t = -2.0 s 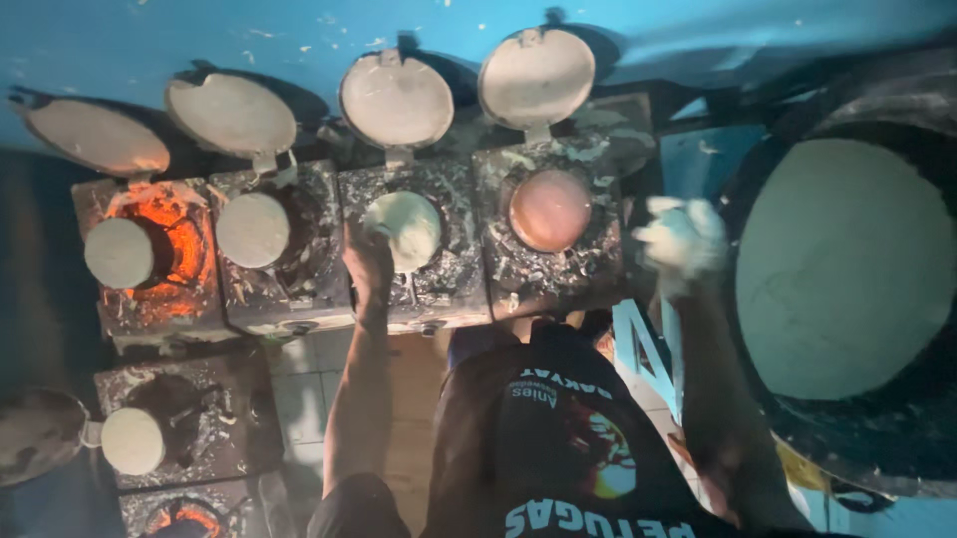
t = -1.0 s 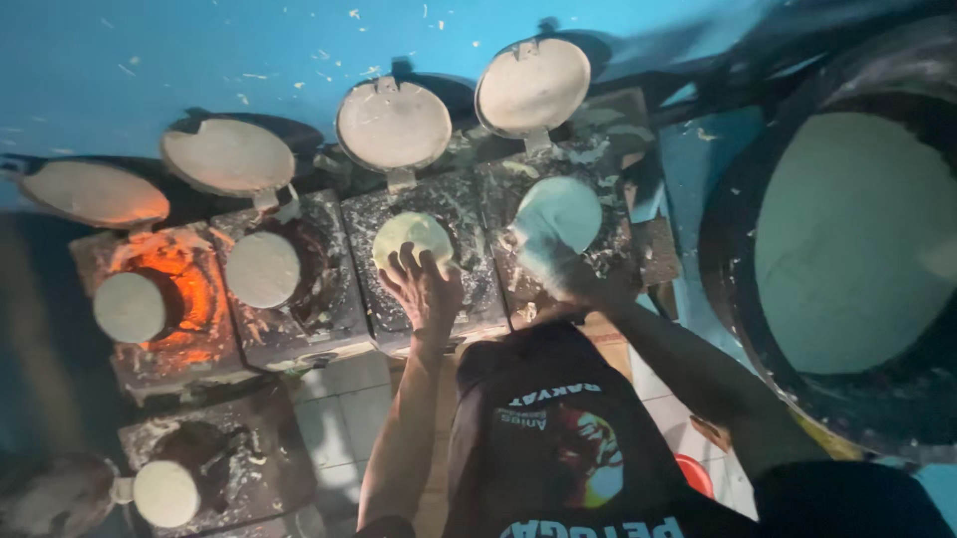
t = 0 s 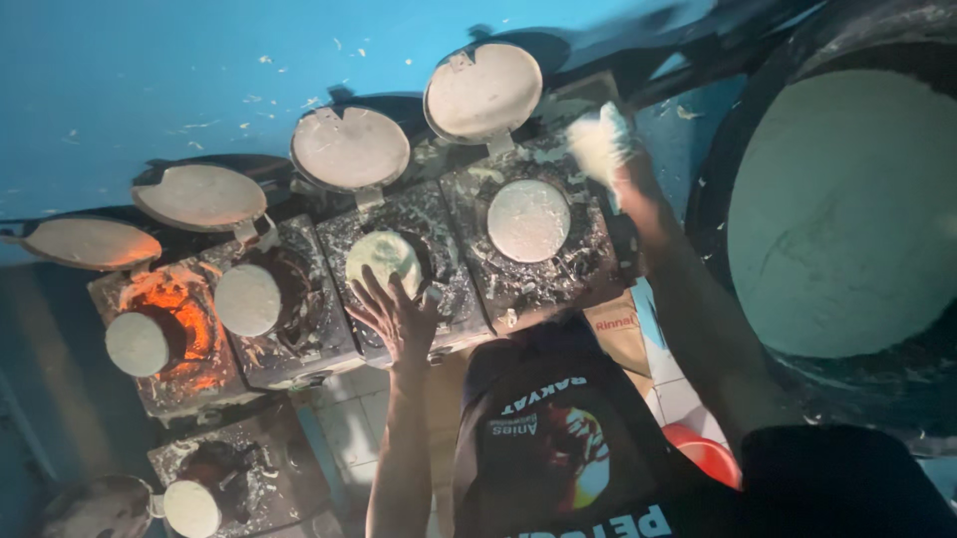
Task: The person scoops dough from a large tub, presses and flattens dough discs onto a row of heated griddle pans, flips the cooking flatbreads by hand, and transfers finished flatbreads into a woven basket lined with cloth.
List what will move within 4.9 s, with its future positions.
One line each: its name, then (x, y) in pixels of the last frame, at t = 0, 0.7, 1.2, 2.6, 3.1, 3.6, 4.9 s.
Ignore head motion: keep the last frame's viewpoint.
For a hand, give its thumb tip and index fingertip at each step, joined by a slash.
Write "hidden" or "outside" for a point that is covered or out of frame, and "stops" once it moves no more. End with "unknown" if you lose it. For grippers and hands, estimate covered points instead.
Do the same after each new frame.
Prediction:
lump of sticky white dough: (600, 146) (473, 249) (388, 272) (422, 227) (446, 222) (353, 279) (273, 290)
stack of thin round flatbreads: (383, 266) (252, 254) (238, 297) (247, 294) (249, 294) (115, 350) (180, 507)
left hand: (429, 290)/(394, 274) (257, 280)/(246, 260) (271, 324)/(263, 308) (292, 312)/(271, 298) (307, 311)/(274, 298) (122, 375)/(95, 360) (231, 500)/(204, 495)
right hand: (580, 165)/(584, 133) (463, 262)/(452, 237) (374, 299)/(370, 275) (423, 249)/(422, 223) (447, 227)/(446, 199) (336, 275)/(326, 256) (269, 319)/(258, 296)

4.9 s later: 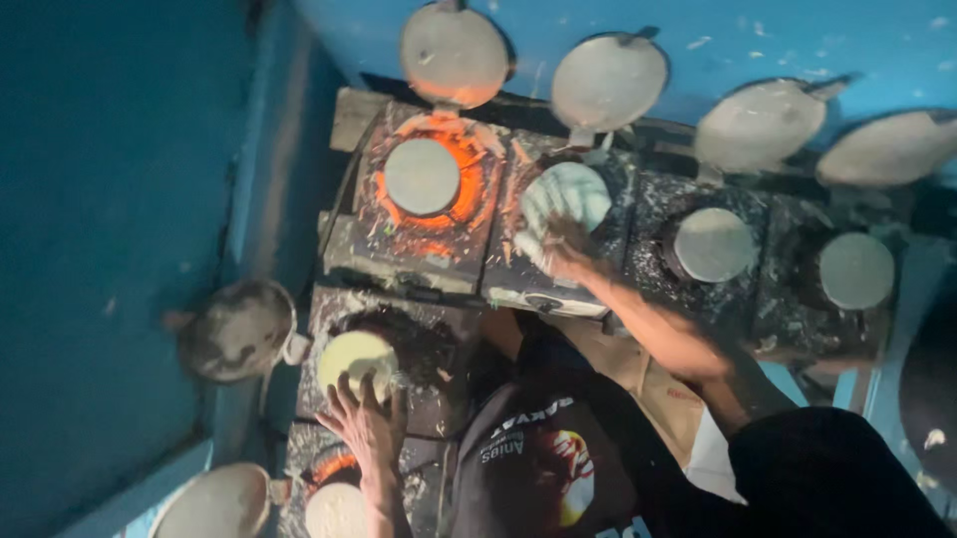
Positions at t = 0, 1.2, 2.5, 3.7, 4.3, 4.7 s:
lump of sticky white dough: (561, 206) (622, 196) (429, 168) (417, 134) (468, 156) (386, 309)
stack of thin round flatbreads: (356, 366) (383, 369) (359, 360) (356, 363) (357, 360) (247, 461)
left hand: (401, 386)/(370, 365) (434, 229)/(421, 182) (400, 396)/(382, 368) (408, 386)/(377, 370) (403, 381)/(373, 368) (282, 485)/(260, 472)
right hand: (536, 229)/(535, 203) (609, 203)/(604, 185) (429, 195)/(412, 165) (428, 151)/(420, 114) (463, 135)/(456, 125) (383, 303)/(361, 297)

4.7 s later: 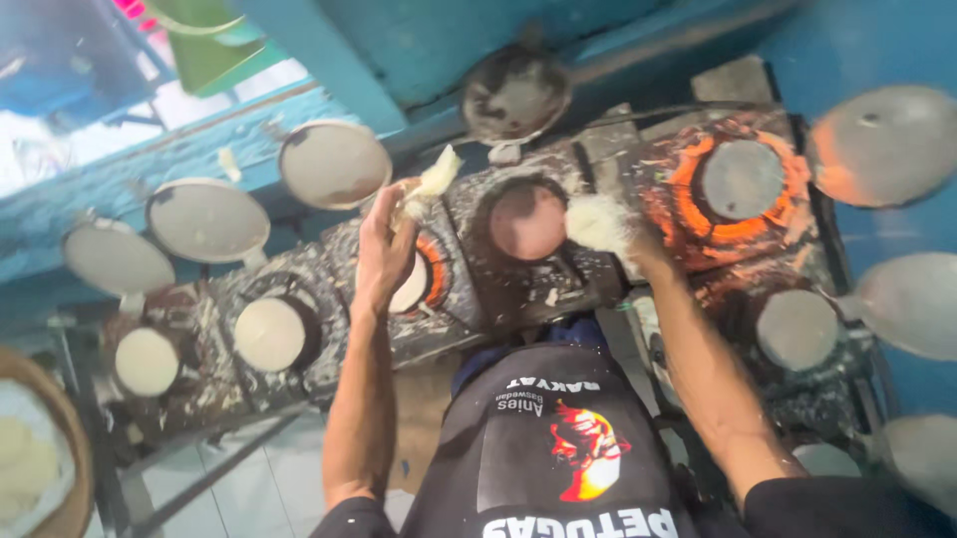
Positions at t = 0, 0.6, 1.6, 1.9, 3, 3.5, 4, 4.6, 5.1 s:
lump of sticky white dough: (598, 224) (536, 214) (543, 211) (547, 205) (562, 228) (388, 263) (405, 265) (414, 234) (402, 257)
stack of thin round flatbreads: (431, 181) (392, 271) (389, 269) (390, 269) (320, 249) (265, 328) (274, 328) (259, 327) (260, 328)
left hand: (415, 221)/(413, 195) (403, 318)/(402, 292) (413, 311)/(401, 285) (412, 314)/(400, 284) (316, 273)/(304, 254) (288, 354)/(285, 340) (320, 359)/(293, 337) (310, 320)/(293, 317) (307, 324)/(286, 321)
right hand: (609, 220)/(592, 195) (525, 227)/(545, 194) (531, 209)/(542, 178) (523, 205)/(532, 176) (554, 211)/(538, 194) (368, 284)/(362, 263) (394, 293)/(384, 270) (399, 250)/(394, 224) (384, 269)/(384, 239)

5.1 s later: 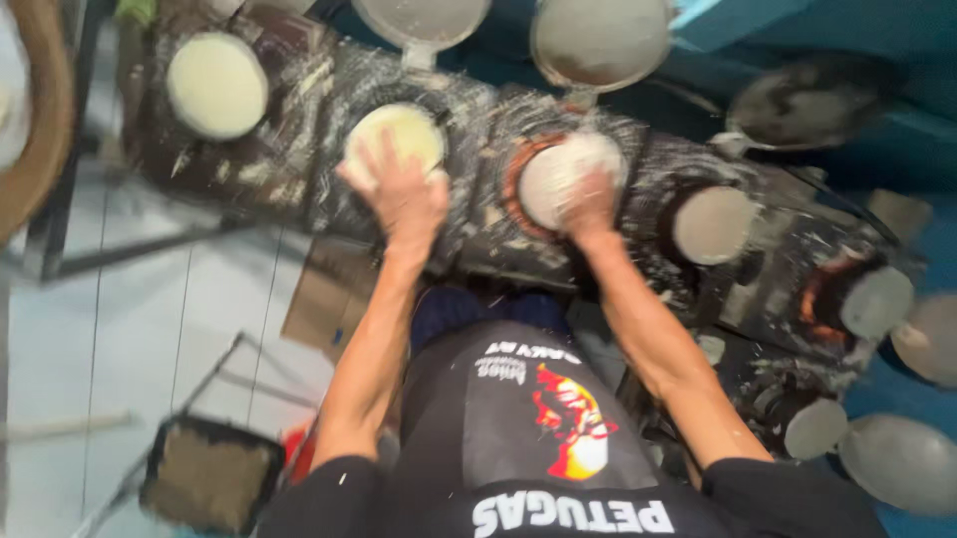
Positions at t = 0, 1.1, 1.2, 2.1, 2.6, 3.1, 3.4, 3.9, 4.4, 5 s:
lump of sticky white dough: (576, 175) (662, 238) (655, 251) (397, 162) (372, 190) (302, 157) (432, 224) (351, 216) (322, 204) (185, 192)
stack of thin round flatbreads: (395, 146) (388, 156) (394, 155) (223, 83) (223, 84) (213, 83) (224, 84) (153, 61) outside outside
left hand: (439, 176)/(417, 157) (425, 210)/(410, 174) (421, 200)/(407, 173) (231, 144)/(227, 116) (251, 145)/(232, 107) (232, 145)/(226, 113) (247, 159)/(231, 109) (90, 67)/(110, 56) outside outside
right hand: (549, 174)/(570, 143) (713, 227)/(658, 213) (691, 225)/(646, 221) (362, 183)/(368, 153) (354, 199)/(360, 174) (291, 173)/(290, 134) (419, 205)/(406, 195) (388, 167)/(348, 180) (344, 162)/(313, 155) (227, 155)/(170, 131)

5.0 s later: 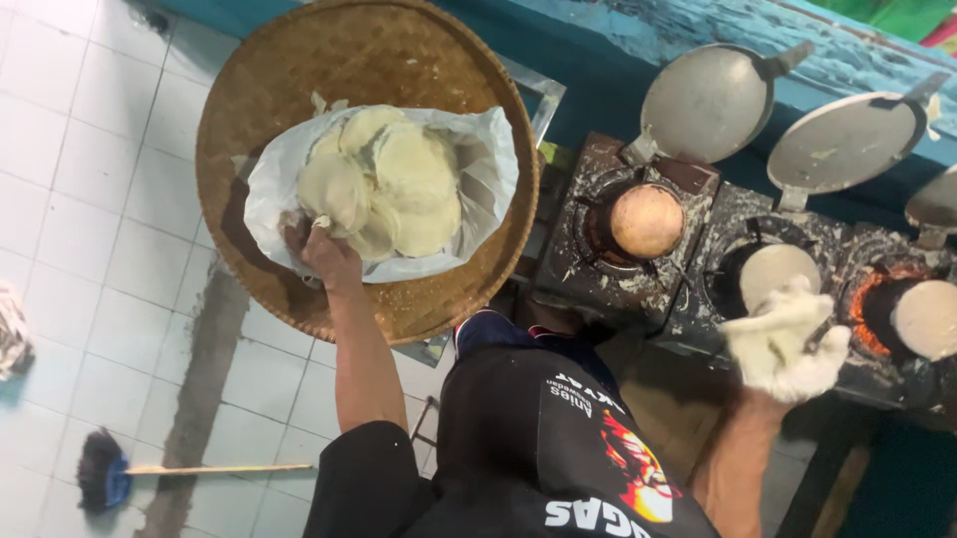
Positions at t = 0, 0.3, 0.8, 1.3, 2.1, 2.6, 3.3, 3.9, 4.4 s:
lump of sticky white dough: (782, 344) (778, 354) (720, 293) (632, 235) (580, 226) (775, 327) outside hidden hidden
left hand: (329, 227)/(323, 204) (335, 213)/(300, 201) (347, 218)/(325, 196) (523, 351)/(531, 328) (536, 385)/(539, 369) (548, 398)/(552, 378) (518, 499)/(510, 502) outside outside
right hand: (845, 322)/(807, 302) (828, 322)/(784, 316) (726, 267)/(701, 255) (611, 250)/(618, 229) (567, 235)/(570, 208) (786, 315)/(763, 295) outside outside outside

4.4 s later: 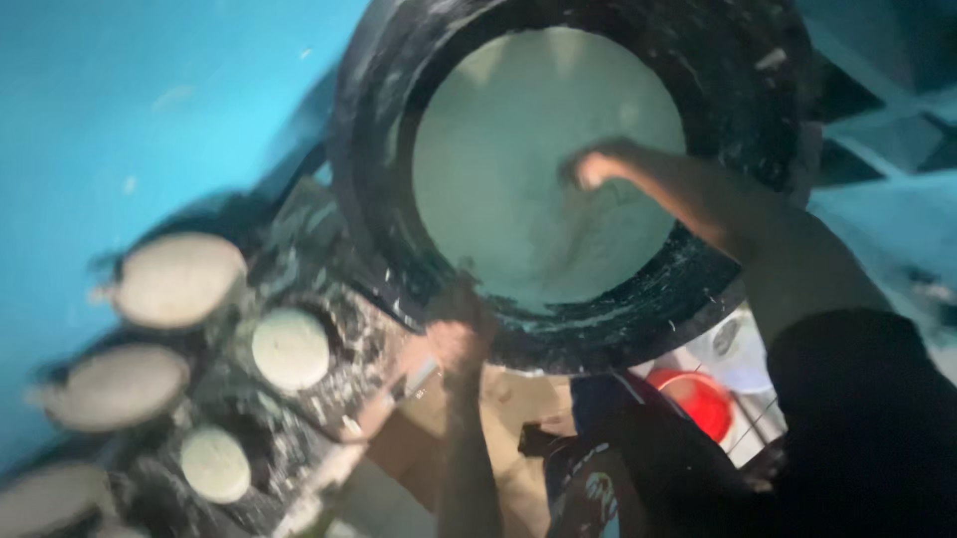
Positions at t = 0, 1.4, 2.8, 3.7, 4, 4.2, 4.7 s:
lump of sticky white dough: hidden (611, 175) (574, 204) (558, 200) (366, 296) (280, 324) (329, 330)
single thin round flatbread: (290, 348) (290, 348) (295, 355) (251, 451) (209, 465) (197, 474) outside
left hand: (472, 294)/(471, 270) (465, 351)/(465, 322) (238, 324)/(246, 316) (238, 470)/(213, 451) (193, 466)/(147, 466) (192, 476)/(128, 487) outside
right hand: (565, 192)/(560, 162) (632, 169)/(623, 172) (585, 158)/(547, 177) (544, 166)/(507, 177) (351, 287)/(334, 291) (282, 338)/(264, 329) (333, 350)/(321, 333)

